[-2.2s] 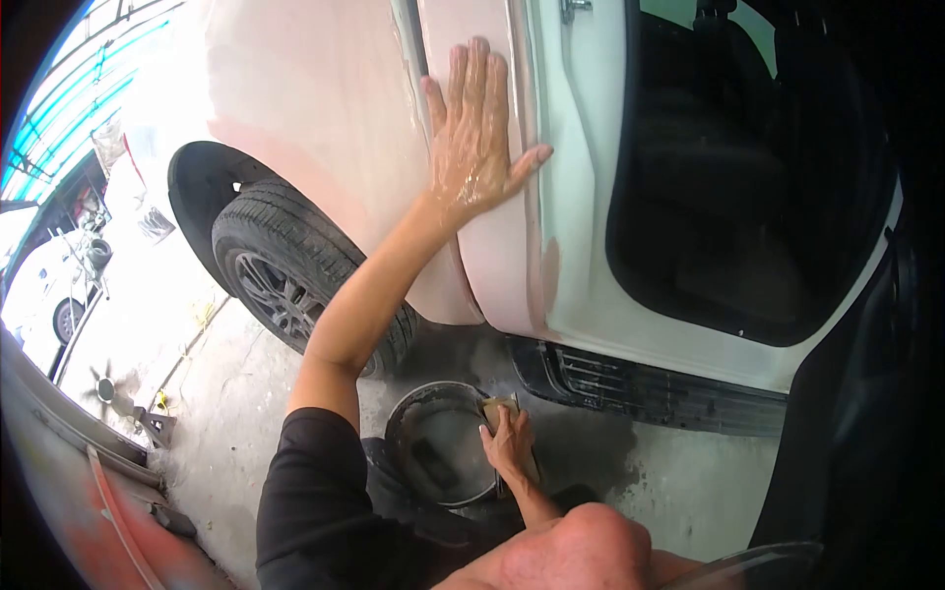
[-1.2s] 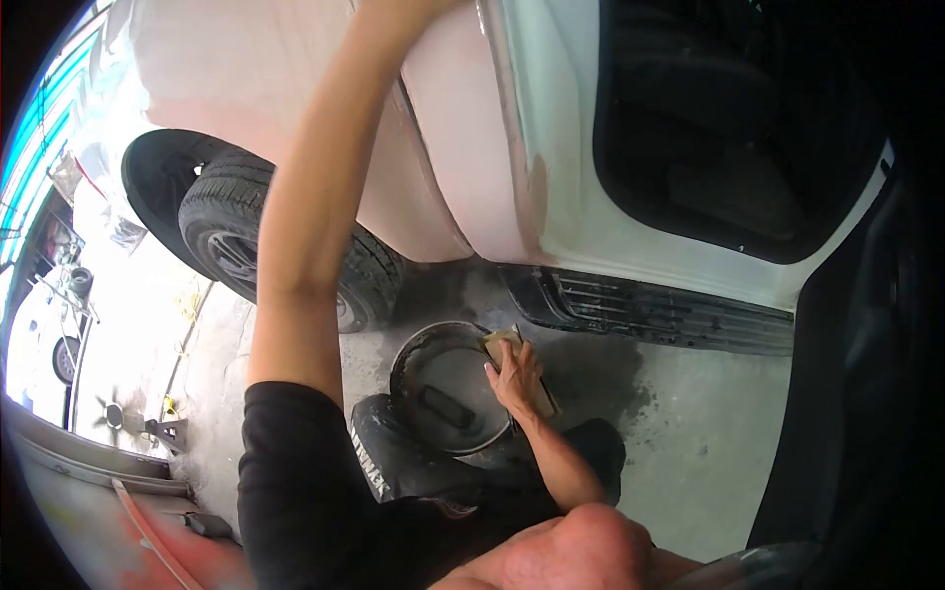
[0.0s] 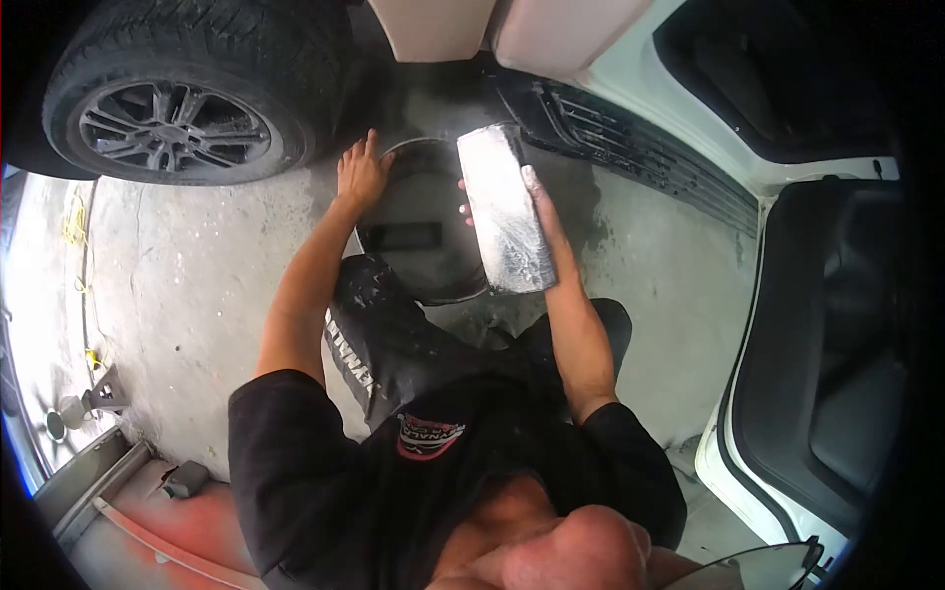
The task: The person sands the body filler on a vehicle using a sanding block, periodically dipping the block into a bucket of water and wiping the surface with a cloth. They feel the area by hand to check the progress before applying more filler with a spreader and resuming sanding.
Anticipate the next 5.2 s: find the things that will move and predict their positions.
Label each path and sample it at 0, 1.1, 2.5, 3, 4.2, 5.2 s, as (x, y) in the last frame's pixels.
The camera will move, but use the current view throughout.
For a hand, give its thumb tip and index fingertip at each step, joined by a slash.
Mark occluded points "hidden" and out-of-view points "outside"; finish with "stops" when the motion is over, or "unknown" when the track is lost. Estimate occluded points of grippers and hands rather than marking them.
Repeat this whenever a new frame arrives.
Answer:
wooden sanding block wrapped in sandpaper: (505, 209) (471, 160) (505, 188) (499, 186) (502, 192) (452, 216)
left hand: (390, 155)/(369, 128) (438, 132)/(465, 122) (476, 157)/(507, 146) (470, 153)/(487, 121) (464, 143)/(492, 126) (452, 151)/(458, 159)
right hand: (528, 166)/(473, 171) (462, 167)/(479, 127) (499, 176)/(517, 138) (492, 181)/(513, 143) (486, 173)/(511, 139) (451, 176)/(439, 179)

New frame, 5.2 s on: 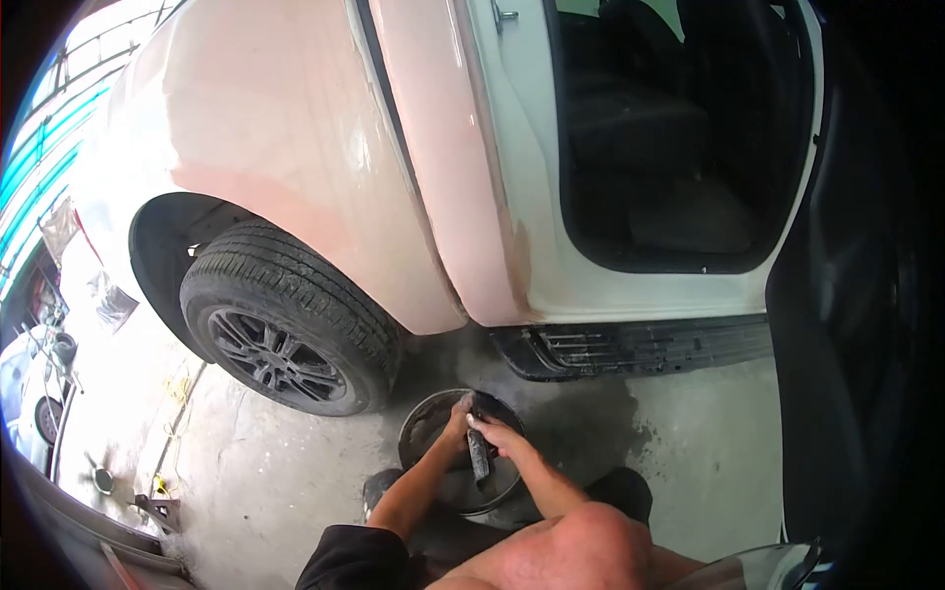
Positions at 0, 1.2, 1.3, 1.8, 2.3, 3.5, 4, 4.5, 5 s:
wooden sanding block wrapped in sandpaper: (477, 445) (473, 466) (472, 456) (518, 357) (521, 188) (502, 205) (498, 193) (484, 149) (466, 32)
left hand: (469, 396)/(481, 403) (416, 423)/(407, 420) stops
right hand: (469, 414)/(468, 419) (441, 456)/(443, 456) (454, 433)/(446, 437) (520, 333)/(528, 309) (486, 181)/(514, 138) (497, 181)/(498, 171) (501, 165)/(501, 180) (475, 105)/(482, 119) outside/(465, 2)

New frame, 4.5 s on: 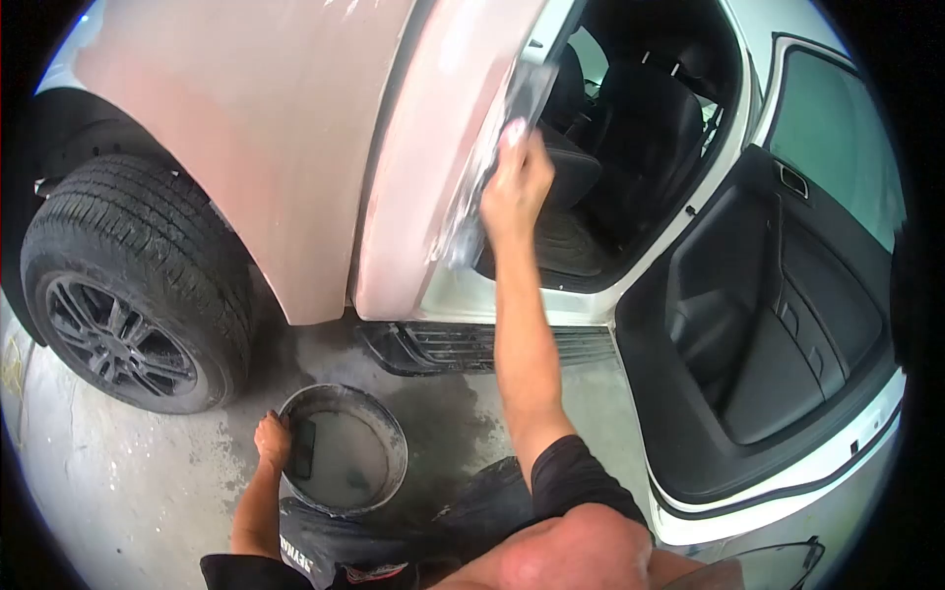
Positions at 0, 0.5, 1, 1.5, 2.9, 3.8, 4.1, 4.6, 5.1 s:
wooden sanding block wrapped in sandpaper: (498, 165) (541, 58) (556, 34) (564, 18) (564, 11) (471, 218) (480, 220) (484, 222) (452, 262)
right hand: (518, 127)/(501, 136) (592, 7)/(556, 33) outside outside outside (473, 202)/(494, 169) (484, 206)/(490, 179) (493, 190)/(480, 190) (455, 243)/(453, 225)

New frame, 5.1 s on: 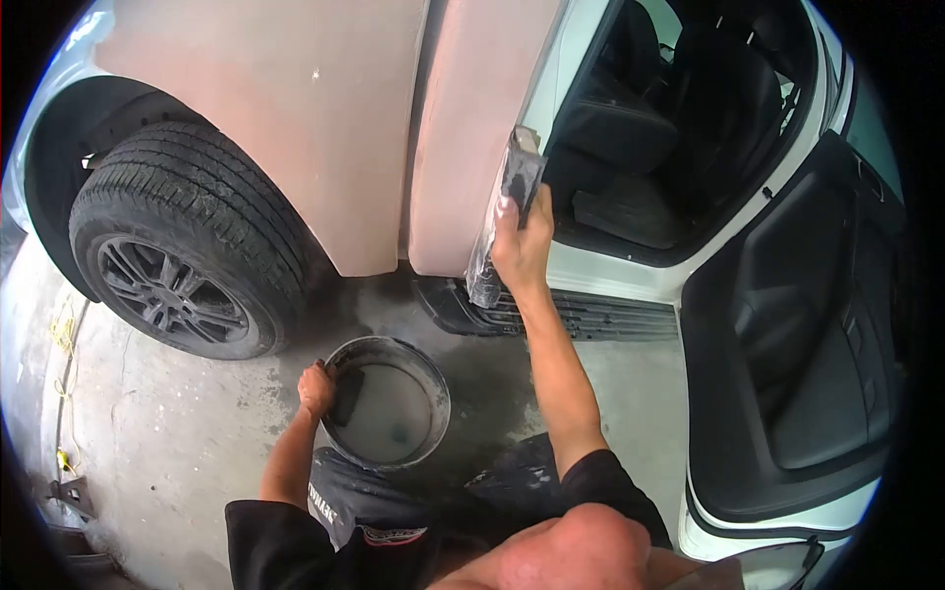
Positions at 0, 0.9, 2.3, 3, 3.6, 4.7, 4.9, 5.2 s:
wooden sanding block wrapped in sandpaper: (502, 218) (491, 248) (518, 190) (536, 185) (562, 119) (581, 69) (594, 33) outside
right hand: (505, 198)/(505, 178) (501, 225)/(501, 206) (494, 195)/(554, 163) (493, 182)/(585, 163) (516, 105)/(616, 96) (541, 33)/(638, 32) (561, 11)/(649, 14) outside

